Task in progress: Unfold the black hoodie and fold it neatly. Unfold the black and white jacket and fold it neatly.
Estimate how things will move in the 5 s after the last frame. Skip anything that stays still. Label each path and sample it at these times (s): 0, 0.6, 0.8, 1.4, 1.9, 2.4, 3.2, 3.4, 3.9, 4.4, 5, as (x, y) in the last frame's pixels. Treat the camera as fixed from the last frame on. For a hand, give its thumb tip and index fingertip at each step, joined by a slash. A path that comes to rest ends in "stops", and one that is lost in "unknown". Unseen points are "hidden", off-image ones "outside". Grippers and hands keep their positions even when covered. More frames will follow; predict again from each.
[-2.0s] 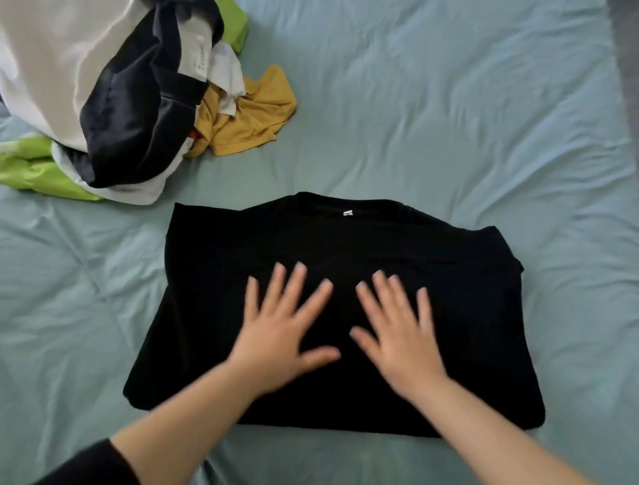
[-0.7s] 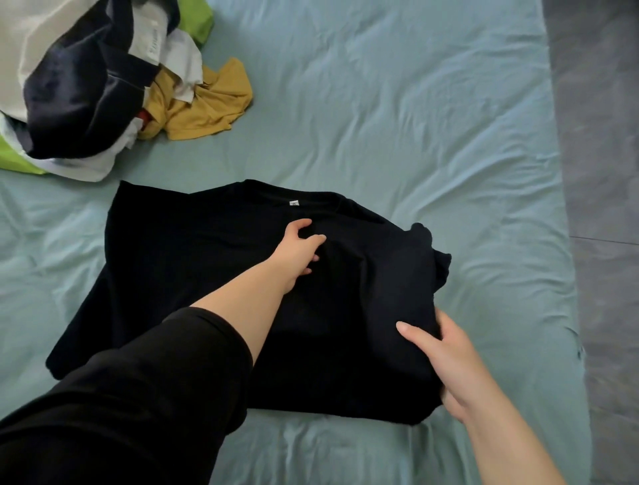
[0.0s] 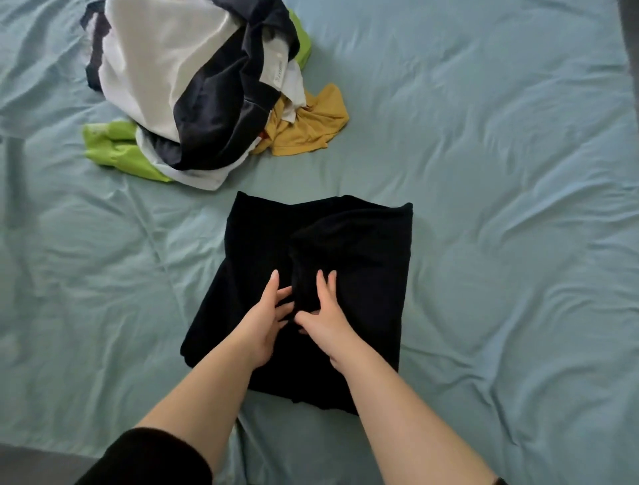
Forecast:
black hoodie: (305, 295) (304, 305) (274, 302) (280, 295) (278, 293) (299, 302) (394, 205) (385, 193) stops
black and white jacket: (190, 75) (190, 75) (190, 75) (190, 75) (190, 75) (190, 75) (190, 75) (190, 75) (190, 75) (185, 64) (119, 138)
left hand: (282, 270)/(303, 288) (293, 335)/(284, 307) (224, 314)/(229, 290) (268, 289)/(252, 246) (260, 302)/(219, 238) (273, 270)/(256, 255) (367, 282)/(367, 218) (359, 279)/(369, 217) (187, 261)/(173, 206) (135, 265)/(133, 217) (62, 227)/(84, 194)
right hand: (292, 314)/(317, 267) (313, 251)/(296, 244) (272, 229)/(258, 224) (298, 251)/(317, 222) (318, 305)/(344, 271) (361, 296)/(370, 290) (404, 290)/(412, 246) (406, 298)/(410, 253) (259, 220)/(262, 218) (207, 131)/(226, 112) (38, 308)/(33, 294)

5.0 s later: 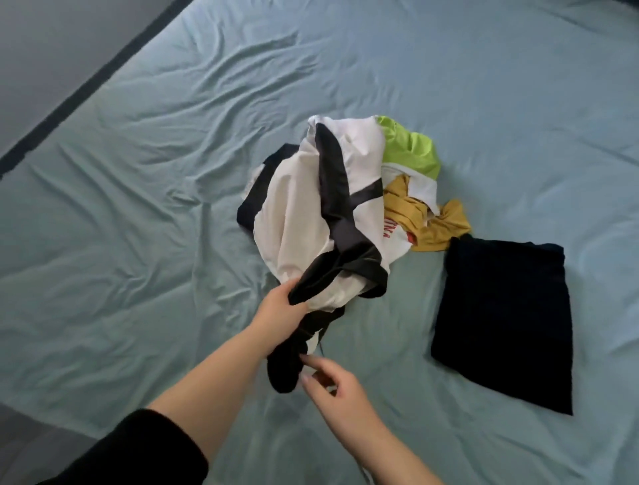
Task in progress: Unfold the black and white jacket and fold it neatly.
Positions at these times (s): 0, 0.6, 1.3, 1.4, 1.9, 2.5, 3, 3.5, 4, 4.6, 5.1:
black and white jacket: (319, 230) (250, 347) outside outside outside outside (333, 383) (347, 316) (337, 308) (336, 305) (336, 312)
left hand: (300, 306)/(313, 280) (183, 416)/(199, 382) (77, 354)/(134, 309) (81, 316)/(148, 281) unknown
right hand: (300, 377)/(292, 363) (324, 371)/(342, 384) outside outside unknown

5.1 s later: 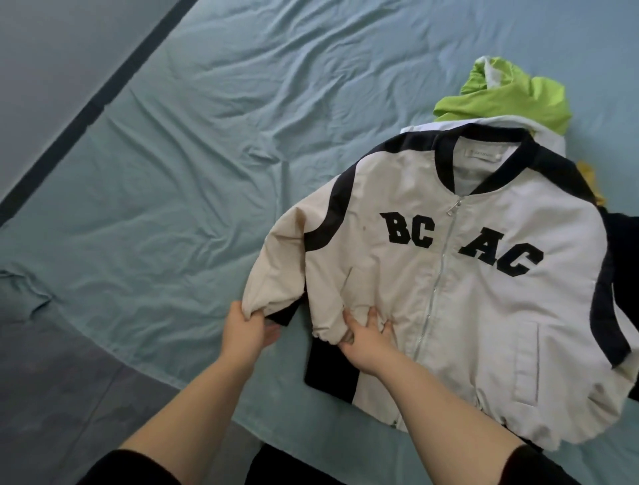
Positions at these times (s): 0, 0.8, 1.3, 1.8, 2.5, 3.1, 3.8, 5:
black and white jacket: (439, 290) (385, 268) (354, 243) (345, 238) (296, 224) (383, 277) (410, 293) (419, 285)
left hand: (257, 310)/(260, 305) (162, 246)/(149, 210) (118, 198)/(124, 174) (124, 210)/(125, 224) (88, 178)/(85, 172) (239, 236)/(233, 203) (366, 266)/(367, 238) (448, 387)/(440, 339)
right hand: (341, 336)/(345, 307) (192, 237)/(198, 227) (181, 243)/(178, 249) (212, 247)/(225, 220) (167, 238)/(196, 203) (339, 237)/(346, 228) (526, 260)/(555, 245) (563, 428)/(591, 439)

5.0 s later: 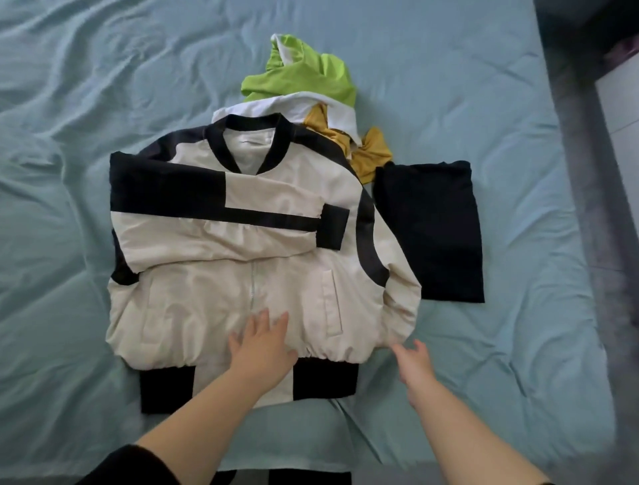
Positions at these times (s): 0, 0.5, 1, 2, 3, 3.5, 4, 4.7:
black and white jacket: (255, 265) (290, 278) (313, 281) (325, 257) (339, 260) (284, 271) (255, 268) (254, 260)
left hand: (294, 346)/(285, 307) (440, 345)/(413, 310) (470, 308)/(469, 285) (436, 301)/(428, 258) (503, 265)/(465, 223) (293, 232)/(285, 227) (140, 212)/(131, 209) (219, 294)/(206, 250)
right hand: (385, 340)/(407, 339) (442, 305)/(444, 305) (497, 313)/(488, 318) (509, 285)/(495, 301) (500, 248)/(505, 221) (353, 279)/(345, 283) (309, 245)/(307, 244) (270, 312)/(274, 275)

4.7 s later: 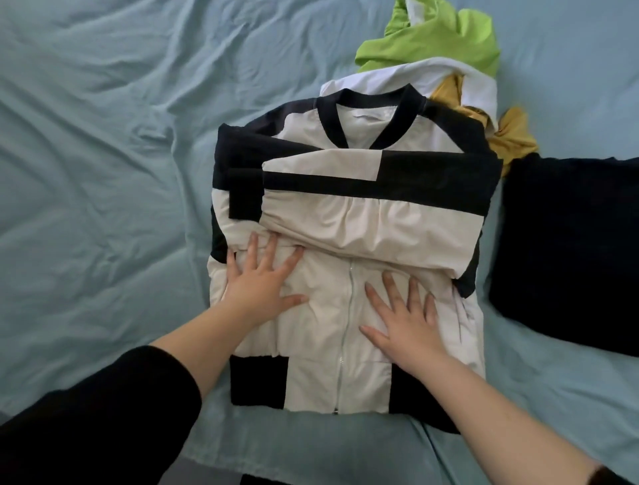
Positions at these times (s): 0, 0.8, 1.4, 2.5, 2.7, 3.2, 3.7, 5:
black and white jacket: (349, 260) (348, 260) (358, 356) (360, 298) (358, 294) (362, 266) (357, 261) (372, 347)
left hand: (309, 293)/(299, 242) (258, 370)/(254, 367) (248, 481)/outside (299, 296)/(276, 238) (280, 303)/(274, 269) (286, 210)/(291, 181) (307, 250)/(306, 210) (337, 415)/(370, 371)
right hand: (361, 323)/(370, 281) (445, 398)/(444, 397) outside (449, 316)/(457, 278) (459, 326)/(460, 300) (461, 248)/(479, 217) (419, 268)/(441, 234) (491, 407)/(476, 391)

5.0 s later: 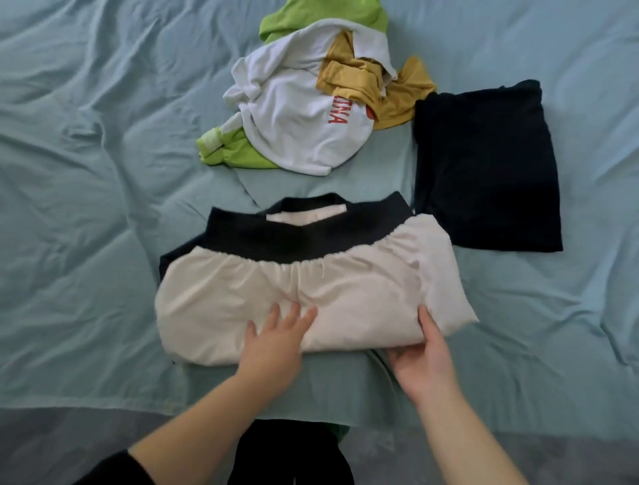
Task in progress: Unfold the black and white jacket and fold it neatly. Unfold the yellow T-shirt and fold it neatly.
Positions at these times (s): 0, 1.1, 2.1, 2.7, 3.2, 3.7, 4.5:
black and white jacket: (310, 280) (258, 295) (248, 305) (206, 301) (42, 169) (76, 192) (107, 184)
left hand: (287, 345)/(312, 303) (175, 278)/(223, 283) (221, 327)/(172, 295) (157, 297)/(162, 314) outside (54, 246)/(45, 195) (286, 193)/(214, 190)
right hand: (413, 305)/(403, 298) (253, 380)/(246, 325) (292, 332)/(313, 293) (230, 309)/(254, 308) (46, 180)/(102, 175) (89, 231)/(99, 204) (353, 109)/(382, 86)

